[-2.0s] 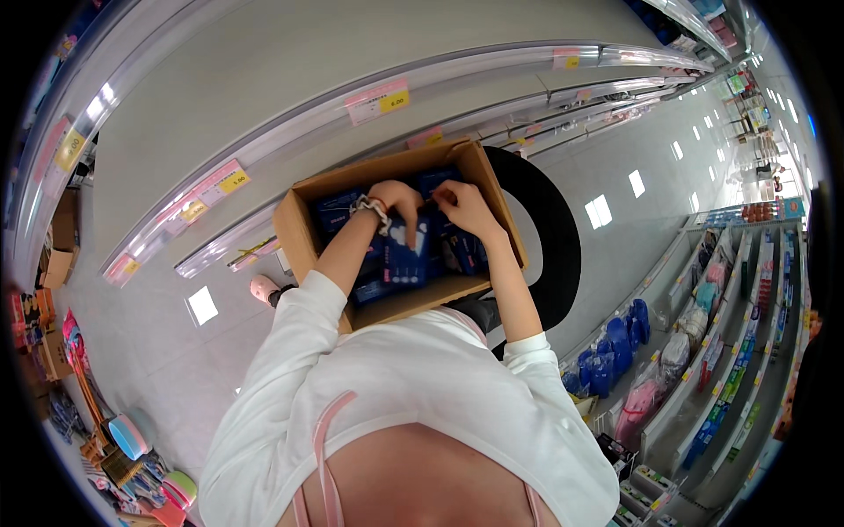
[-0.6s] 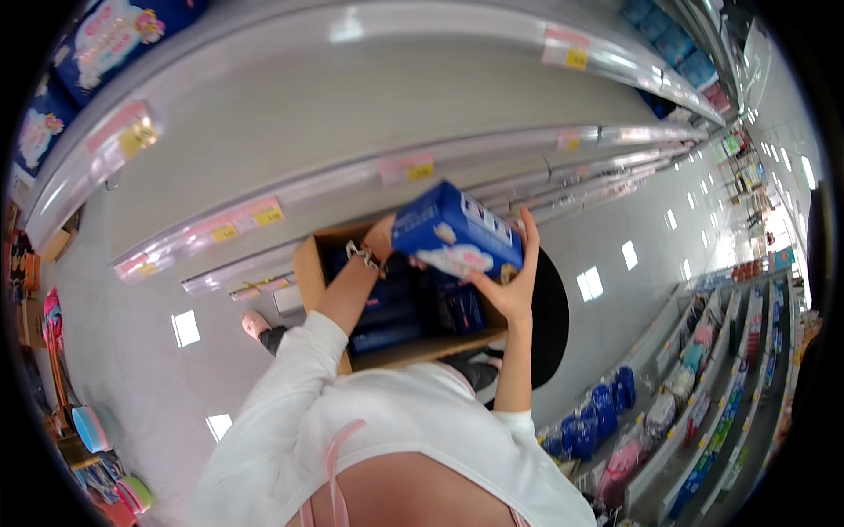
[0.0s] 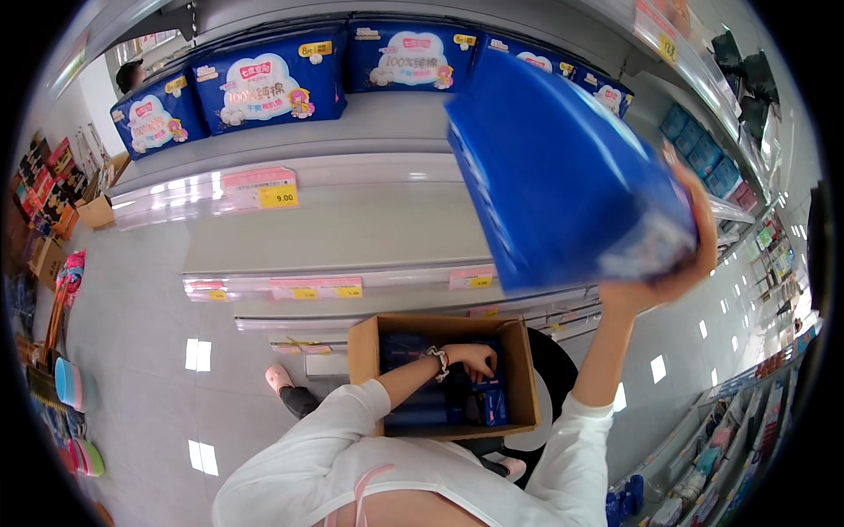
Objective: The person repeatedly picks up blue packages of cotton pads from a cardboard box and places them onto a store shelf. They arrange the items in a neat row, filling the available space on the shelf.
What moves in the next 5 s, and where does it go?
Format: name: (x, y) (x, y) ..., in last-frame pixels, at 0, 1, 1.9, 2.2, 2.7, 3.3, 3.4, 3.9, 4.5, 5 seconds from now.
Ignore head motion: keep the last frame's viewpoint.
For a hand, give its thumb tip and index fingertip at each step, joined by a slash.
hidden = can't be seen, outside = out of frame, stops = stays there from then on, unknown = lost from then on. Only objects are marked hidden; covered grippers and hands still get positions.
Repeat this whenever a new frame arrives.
blue cotton pad package: (567, 178) (417, 73) (429, 72) stops
blue cotton pad package: hidden (484, 352) (484, 352) (479, 350) (483, 352) (495, 360) (495, 371) (501, 372) (506, 341) (619, 102)
left hand: (489, 375)/(490, 369) (486, 380)/(495, 368) (475, 380)/(476, 369) (474, 383)/(483, 365) (476, 391)/(499, 366) (498, 359)/(514, 321) (506, 352)/(517, 318) (506, 311)/(519, 336) (463, 372)/(469, 300) (569, 127)/(601, 49)
right hand: (592, 233)/(672, 194) (473, 110)/(479, 63) (483, 83)/(487, 80) (528, 187)/(542, 157) (526, 370)/(529, 360) (510, 370)/(524, 350) (510, 370)/(526, 348) (531, 367)/(532, 354) (531, 377)/(549, 330) (623, 150)/(674, 125)

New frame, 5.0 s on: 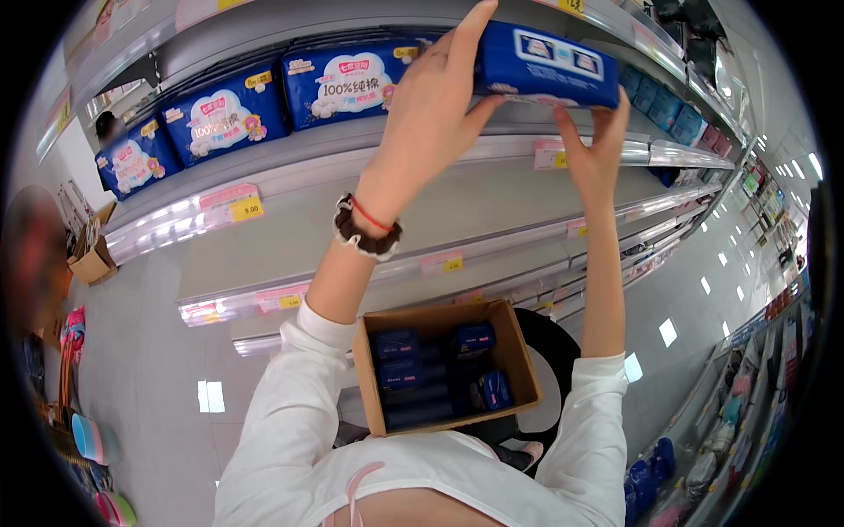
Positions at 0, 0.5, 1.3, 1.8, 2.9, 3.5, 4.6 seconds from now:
blue cotton pad package: (543, 69) (500, 84) (496, 78) (484, 79) hidden hidden (478, 78)
blue cotton pad package: (493, 390) (493, 390) (493, 390) (493, 390) (494, 393) (487, 372) (614, 166)
left hand: (491, 101)/(498, 22) (465, 97)/(488, 68) (498, 109)/(485, 84) (491, 108)/(481, 85) (474, 399)/(502, 375) (497, 360)/(505, 341) (476, 355)/(466, 352)
right hand: (557, 112)/(604, 77) (545, 106)/(559, 93) (631, 293)/(614, 251) (656, 476)/(628, 508) (525, 361)/(523, 353) (525, 363)/(526, 349) (651, 217)/(657, 179)

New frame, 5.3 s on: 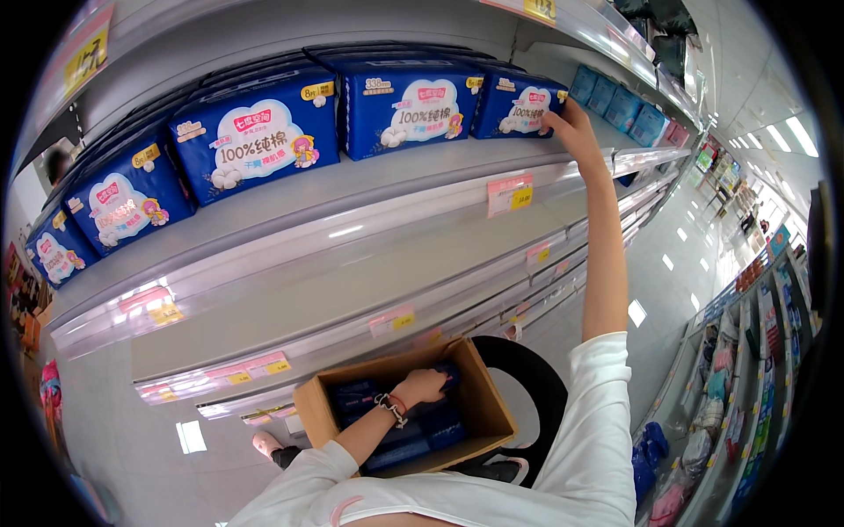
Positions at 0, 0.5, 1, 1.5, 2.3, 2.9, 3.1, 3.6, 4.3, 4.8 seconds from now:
blue cotton pad package: (447, 377) (447, 377) (447, 377) (439, 382) (426, 392) (164, 383) (103, 240) (64, 268) (57, 267) (48, 290)
left hand: (442, 396)/(439, 379) (440, 396)/(439, 365) (431, 382)/(435, 356) (429, 391)/(428, 369) (415, 407)/(408, 361) (161, 393)/(110, 349) (103, 284)/(54, 223) (53, 296)/(28, 243) unknown
right hand: (542, 113)/(542, 109) (534, 119)/(535, 112) (571, 172)/(589, 151) (439, 359)/(442, 355) (446, 388)/(448, 357) (323, 323)/(293, 223) (202, 243)/(185, 143) (112, 277)/(119, 243) (110, 314)/(98, 266) (354, 447)/(330, 426)

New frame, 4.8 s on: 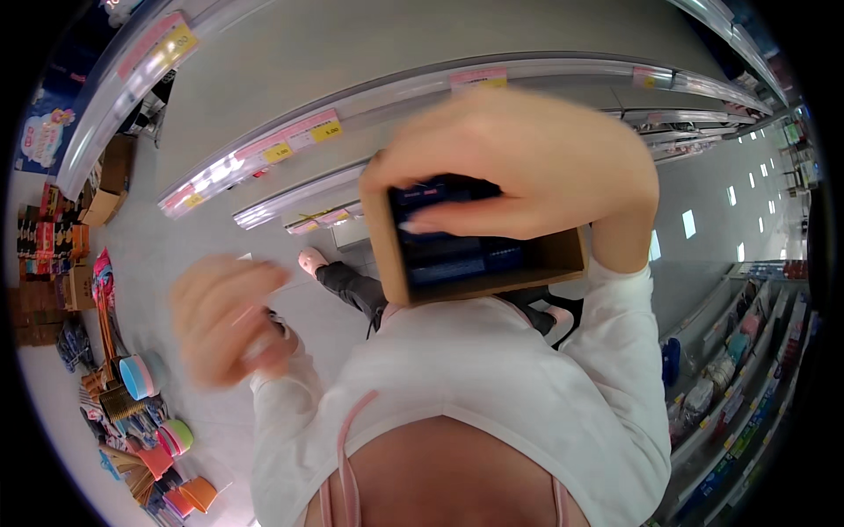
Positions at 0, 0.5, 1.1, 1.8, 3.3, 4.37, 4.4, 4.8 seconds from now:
blue cotton pad package: (422, 236) (430, 235) (463, 199) (477, 159) outside outside outside outside
left hand: (288, 362)/(251, 299) (416, 253)/(419, 222) (460, 205)/(445, 158) (440, 180)/(417, 145) unknown
right hand: (414, 218)/(382, 182) (443, 257)/(434, 214) (467, 214)/(471, 184) (525, 150)/(509, 141) outside outside outside outside

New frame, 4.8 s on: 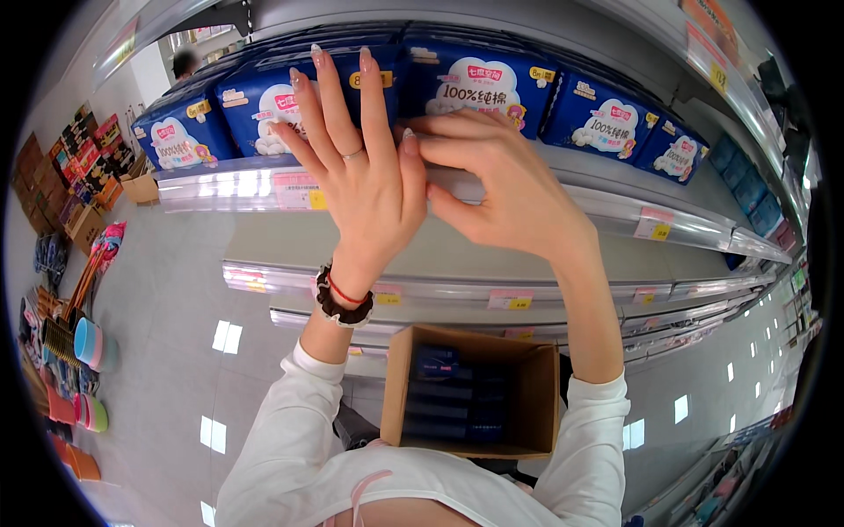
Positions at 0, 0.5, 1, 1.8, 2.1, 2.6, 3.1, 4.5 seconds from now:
blue cotton pad package: (435, 362) (435, 362) (435, 362) (455, 375) (485, 388) (562, 318) (548, 125) (487, 109)
left hand: (404, 137)/(369, 60) (420, 135)/(362, 59) (471, 370)/(481, 359) (467, 354)/(470, 348) (480, 367)/(491, 344) (468, 328)/(467, 245) (513, 168)/(529, 108) (530, 161)/(521, 84)
right hand: (430, 186)/(417, 155) (444, 209)/(430, 166) (467, 389)/(466, 366) (456, 387)/(463, 355) (509, 371)/(511, 351) (577, 336)/(616, 290) (583, 185)/(620, 152) (541, 176)/(578, 116)

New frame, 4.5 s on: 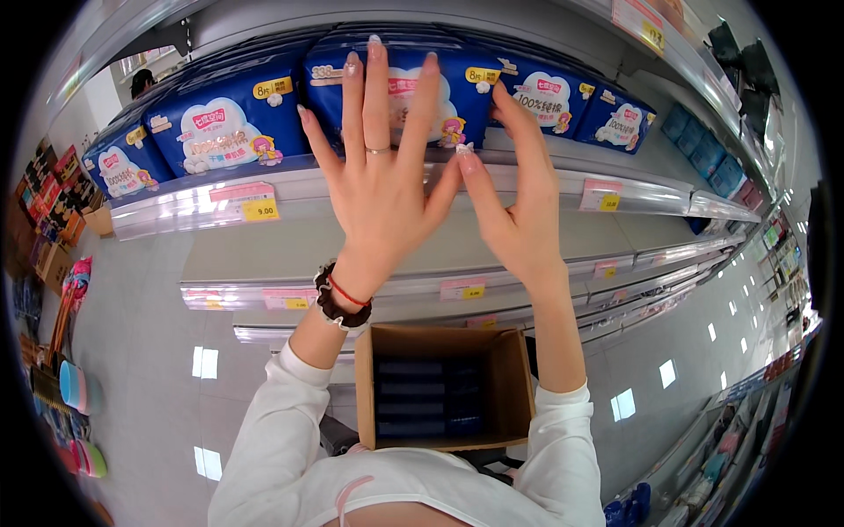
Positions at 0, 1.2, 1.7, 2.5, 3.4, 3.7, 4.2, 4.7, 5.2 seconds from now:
blue cotton pad package: (402, 99) (380, 99) stops
open cardboard box: (444, 387) (456, 392) (459, 385) (454, 390) (451, 393) (466, 393) (473, 396) (529, 393) (515, 399)
black chair with curved backrest: hidden (539, 434) (533, 436) (526, 419) (518, 418) (520, 420) (522, 420) (569, 420) (573, 417)
left hand: (457, 146)/(437, 69) (404, 385)/(399, 384) (406, 376)/(397, 383) (387, 383)/(378, 386) (379, 383)/(372, 387) (407, 388)/(396, 392) (522, 437)/(515, 444) (589, 433)/(581, 436) (501, 403)/(498, 388)
right hand: (469, 158)/(502, 94) (558, 421)/(591, 404) (568, 407)/(577, 416) (562, 414)/(567, 414) (561, 415)/(564, 417) (564, 410)/(568, 412) (562, 413)/(572, 420) (599, 396)/(607, 401) (599, 396)/(607, 399)

